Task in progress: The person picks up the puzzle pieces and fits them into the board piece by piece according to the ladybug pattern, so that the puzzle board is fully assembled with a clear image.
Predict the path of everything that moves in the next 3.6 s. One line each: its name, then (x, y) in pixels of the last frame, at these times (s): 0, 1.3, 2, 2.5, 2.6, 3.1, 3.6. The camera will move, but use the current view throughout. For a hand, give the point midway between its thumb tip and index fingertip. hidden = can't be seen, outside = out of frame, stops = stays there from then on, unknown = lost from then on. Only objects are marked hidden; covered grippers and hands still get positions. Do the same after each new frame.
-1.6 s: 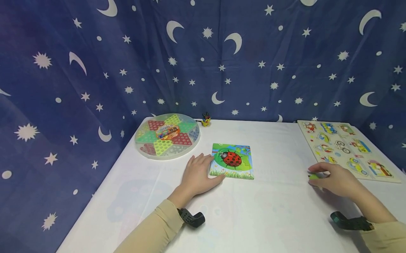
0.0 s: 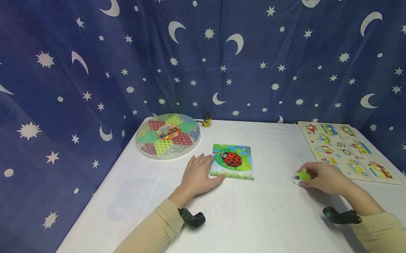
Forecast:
green jigsaw puzzle piece: (303, 176) (267, 169) (252, 166) (247, 166) (247, 166) (247, 166) hidden
right hand: (297, 179) (262, 173) (249, 169) (244, 167) stops

